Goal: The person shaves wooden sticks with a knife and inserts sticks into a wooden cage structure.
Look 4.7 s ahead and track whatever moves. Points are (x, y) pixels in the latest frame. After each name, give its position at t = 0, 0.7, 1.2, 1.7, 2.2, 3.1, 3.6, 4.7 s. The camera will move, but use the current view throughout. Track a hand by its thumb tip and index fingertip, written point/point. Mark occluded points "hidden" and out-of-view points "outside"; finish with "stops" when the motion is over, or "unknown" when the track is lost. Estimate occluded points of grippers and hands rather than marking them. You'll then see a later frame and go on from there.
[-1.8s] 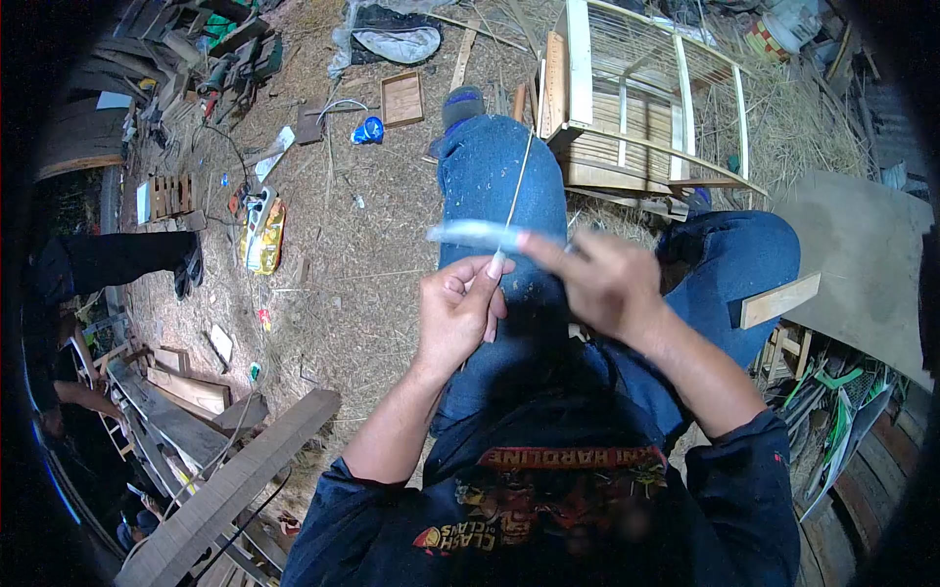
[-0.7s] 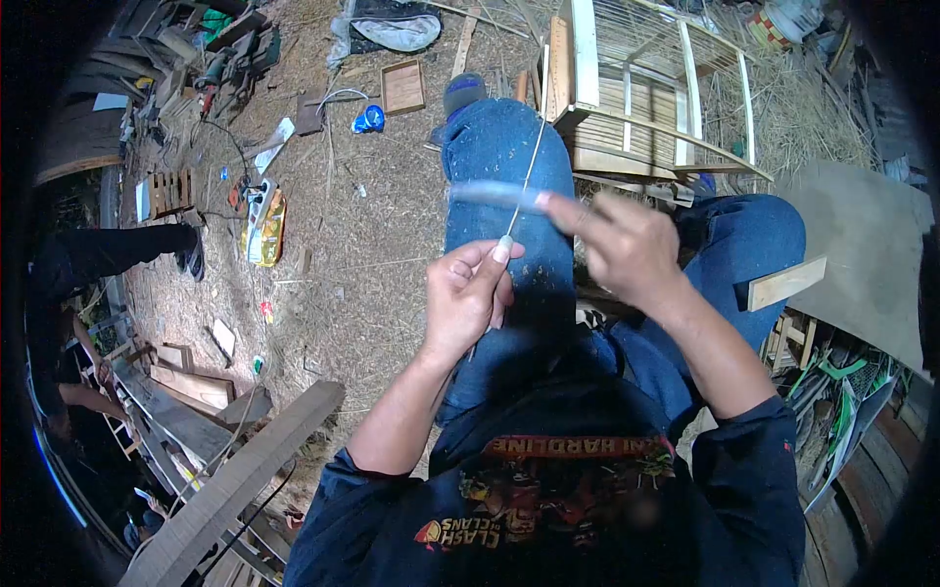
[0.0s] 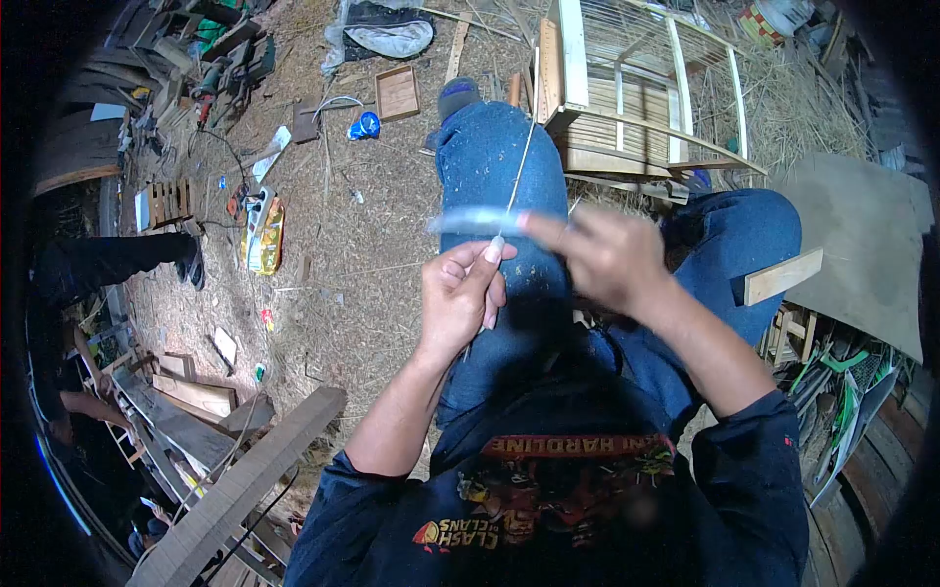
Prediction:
steel-bladed knife: (502, 222) (508, 201) (492, 244) (510, 211) (505, 214) (495, 229) (508, 204) (499, 240)
right hand: (564, 234)/(527, 221) (568, 233)/(531, 218) (567, 241)/(525, 229) (575, 231)/(537, 216) (567, 234)/(528, 223) (566, 235)/(522, 227) (569, 246)/(527, 227) (568, 260)/(524, 242)

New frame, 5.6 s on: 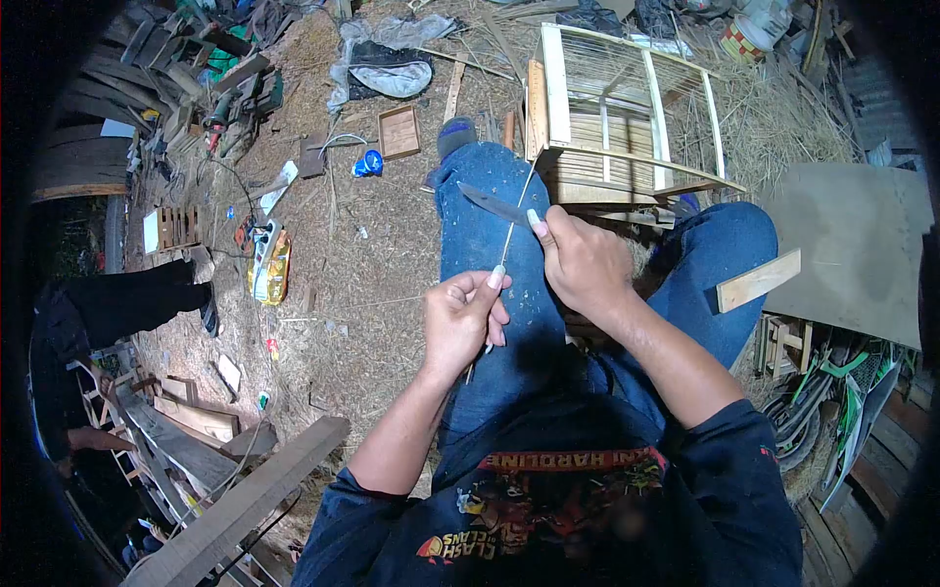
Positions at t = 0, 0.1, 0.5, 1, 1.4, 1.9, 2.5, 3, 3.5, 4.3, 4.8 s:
steel-bladed knife: (510, 213) (507, 214) (509, 232) (512, 218) (514, 217) (517, 225) (513, 232) (508, 231) (510, 234) (501, 255) (512, 227)
right hand: (541, 226)/(556, 234) (538, 231)/(554, 239) (543, 236)/(557, 243) (546, 232)/(562, 240) (549, 231)/(564, 239) (552, 242)/(565, 247) (547, 251)/(559, 257) (544, 248)/(558, 252) (546, 248)/(560, 253) (537, 266)/(552, 272) (545, 243)/(562, 249)

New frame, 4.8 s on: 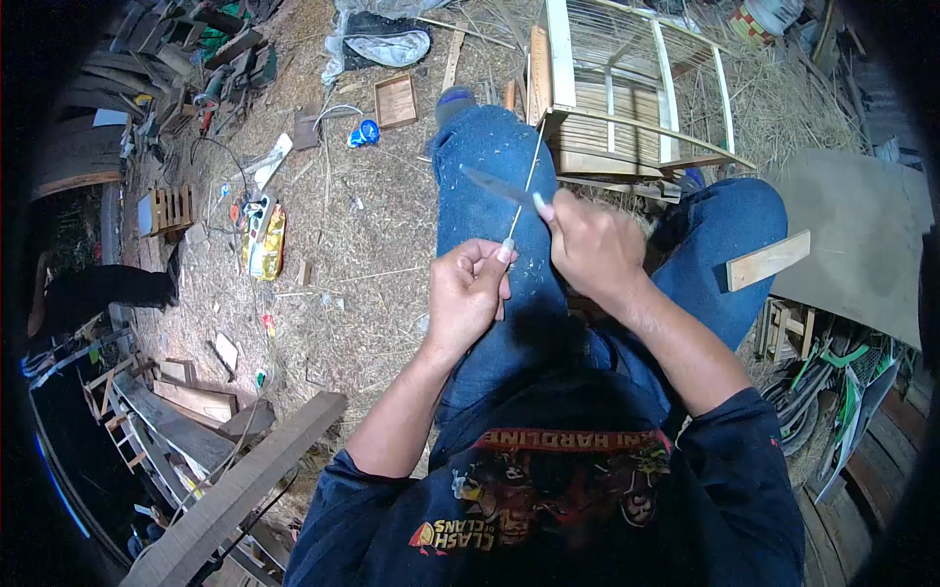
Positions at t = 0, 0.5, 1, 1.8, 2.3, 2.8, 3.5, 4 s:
steel-bladed knife: (513, 192) (522, 188) (518, 198) (516, 200) (513, 203) (516, 200) (507, 225) (502, 233)
right hand: (548, 209)/(566, 217) (556, 215)/(566, 224) (550, 225)/(565, 235) (551, 223)/(565, 233) (554, 220)/(568, 230) (555, 217)/(566, 222) (550, 236)/(561, 243) (548, 233)/(558, 241)

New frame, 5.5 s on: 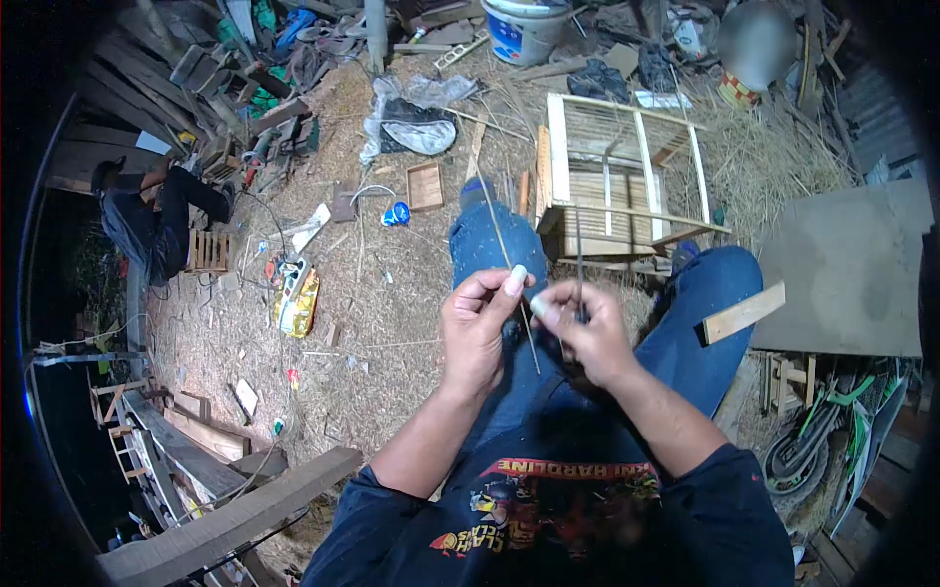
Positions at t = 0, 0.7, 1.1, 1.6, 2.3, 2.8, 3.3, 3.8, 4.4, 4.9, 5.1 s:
steel-bladed knife: (579, 264) (585, 245) (577, 231) (490, 215) (471, 268) (469, 272) (466, 280) (475, 261) (469, 274) (470, 269) (478, 254)
thin wooden stick: (508, 264) (509, 213) (482, 247) (422, 294) (465, 271) (476, 261) (482, 266) stops
left hand: (512, 278)/(519, 273) (519, 243)/(530, 234) (476, 278)/(491, 276) (420, 307)/(434, 309) (459, 290)/(471, 300) (470, 284)/(484, 295) stops
right hand: (540, 307)/(538, 304) (535, 303)/(540, 306) (574, 284)/(564, 260) (483, 257)/(473, 241) (502, 266)/(485, 246) (520, 282)/(487, 270) (520, 276)/(486, 272) (521, 275)/(491, 270) (519, 283)/(486, 275) (521, 272)/(490, 267) (526, 267)/(495, 262)

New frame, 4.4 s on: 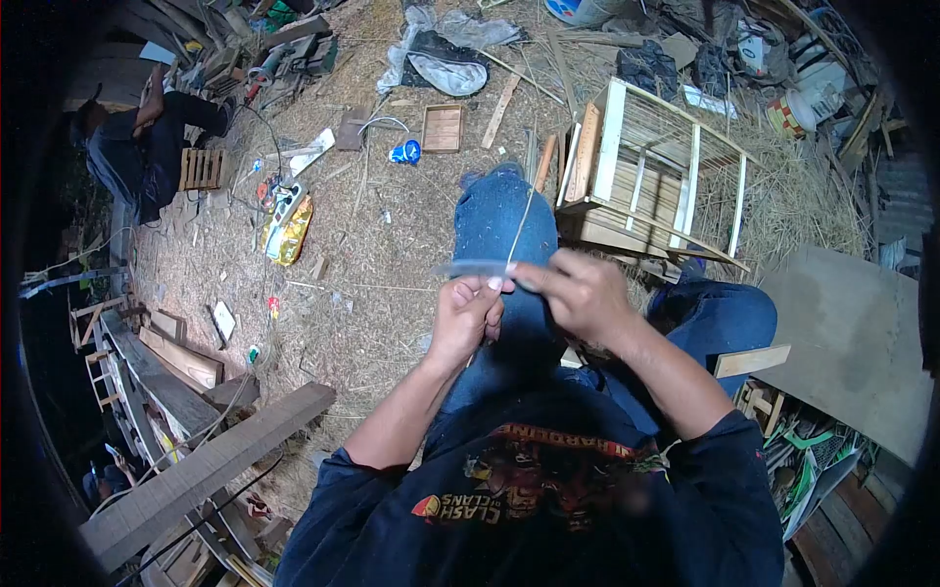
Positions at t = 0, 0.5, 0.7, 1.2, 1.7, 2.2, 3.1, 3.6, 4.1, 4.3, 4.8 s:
steel-bladed knife: (493, 267) (495, 261) (506, 245) (493, 266) (502, 248) (502, 254) (515, 240) (507, 252) stops
right hand: (544, 286)/(513, 275) (548, 275)/(517, 265) (553, 271)/(524, 259) (547, 280)/(514, 268) (550, 271)/(522, 258) (552, 269)/(525, 254) (551, 256)/(555, 256) (541, 264)/(555, 270) (549, 256)/(561, 261) (543, 260)/(556, 267) (540, 263)/(551, 270)

